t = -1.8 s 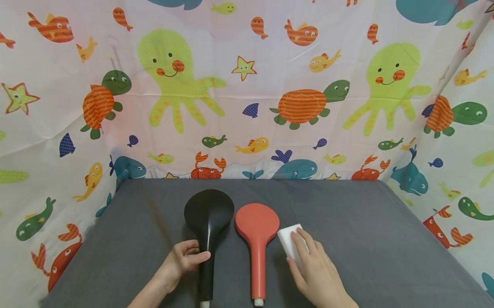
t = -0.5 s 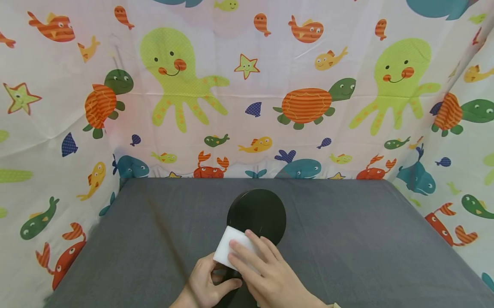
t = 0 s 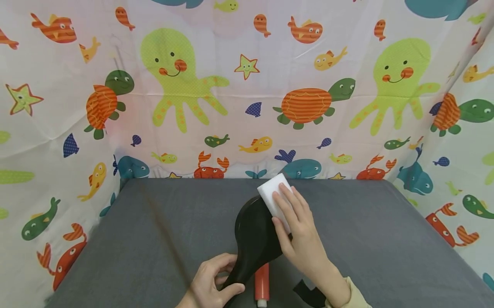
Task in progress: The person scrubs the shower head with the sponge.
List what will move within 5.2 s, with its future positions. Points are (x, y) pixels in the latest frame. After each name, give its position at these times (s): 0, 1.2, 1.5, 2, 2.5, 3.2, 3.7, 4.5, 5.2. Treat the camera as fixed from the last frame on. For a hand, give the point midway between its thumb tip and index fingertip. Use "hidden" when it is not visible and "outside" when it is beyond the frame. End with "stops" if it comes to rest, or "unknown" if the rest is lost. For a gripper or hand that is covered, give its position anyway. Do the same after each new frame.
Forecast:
black shower head: (255, 242) (253, 218) (255, 237) (249, 214) (254, 237) (249, 224) (248, 233) (252, 237) (257, 241)
white sponge: (277, 198) (249, 245) (282, 200) (251, 240) (288, 199) (254, 248) (286, 221) (295, 210) (301, 211)
left hand: (247, 269) (244, 261) (247, 266) (241, 259) (247, 265) (243, 263) (243, 267) (243, 271) (245, 273)
right hand: (272, 209) (256, 256) (281, 215) (257, 252) (287, 211) (262, 258) (283, 233) (296, 214) (304, 213)

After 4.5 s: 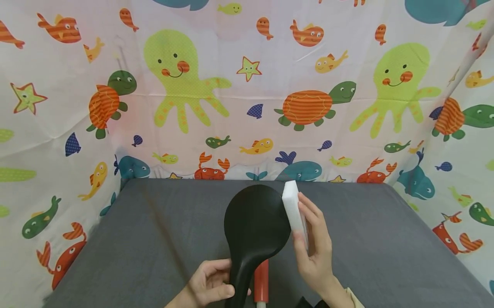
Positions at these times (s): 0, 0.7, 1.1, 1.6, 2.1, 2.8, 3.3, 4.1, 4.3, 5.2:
black shower head: (251, 240) (256, 243) (254, 242) (258, 248) (255, 243) (258, 247) (258, 245) (255, 248) (249, 252) (242, 253)
white sponge: (295, 213) (301, 214) (302, 216) (298, 210) (303, 215) (283, 215) (301, 213) (286, 215) (263, 227) (254, 236)
left hand: (242, 274) (243, 276) (244, 273) (243, 271) (239, 263) (240, 260) (239, 258) (239, 258) (239, 258) (236, 255)
right hand: (295, 217) (304, 216) (307, 217) (305, 211) (308, 210) (289, 222) (303, 211) (285, 221) (265, 242) (256, 252)

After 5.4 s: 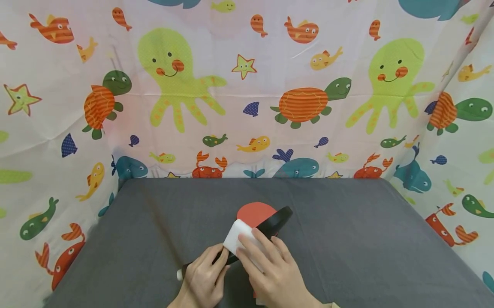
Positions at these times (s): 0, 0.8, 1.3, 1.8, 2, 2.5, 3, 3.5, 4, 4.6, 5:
black shower head: (262, 229) (250, 233) (251, 239) (254, 234) (253, 256) (242, 238) (252, 250) (246, 243) (246, 242) (235, 231) (222, 224)
white sponge: (243, 240) (301, 217) (280, 222) (242, 240) (255, 221) (261, 233) (270, 210) (247, 235) (268, 220) (240, 273) (238, 282)
left hand: (232, 253) (232, 248) (246, 264) (247, 271) (251, 274) (241, 261) (245, 271) (244, 265) (244, 262) (233, 253) (227, 241)
right hand: (247, 255) (304, 210) (281, 220) (248, 248) (258, 229) (262, 237) (268, 217) (250, 240) (266, 224) (241, 279) (240, 286)

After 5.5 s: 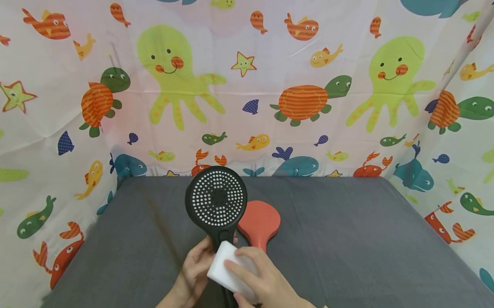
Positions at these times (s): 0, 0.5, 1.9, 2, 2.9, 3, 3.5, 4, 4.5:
white sponge: (230, 269) (232, 272) (243, 268) (242, 276) (238, 271) (237, 280) (239, 270) (230, 275) (234, 252)
right hand: (232, 275) (233, 279) (245, 261) (243, 272) (239, 273) (238, 283) (240, 273) (229, 284) (235, 262)

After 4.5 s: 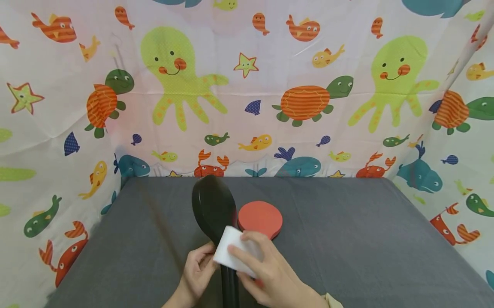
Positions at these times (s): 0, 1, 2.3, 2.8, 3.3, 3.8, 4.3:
black shower head: (219, 226) (219, 229) (204, 221) (210, 227) (224, 233) (212, 222) (225, 233)
white sponge: (236, 252) (238, 238) (238, 277) (238, 256) (252, 244) (241, 272) (253, 239)
left hand: (228, 250) (227, 251) (216, 232) (221, 247) (230, 250) (219, 241) (232, 252)
right hand: (236, 262) (237, 245) (237, 277) (237, 256) (253, 237) (240, 265) (255, 229)

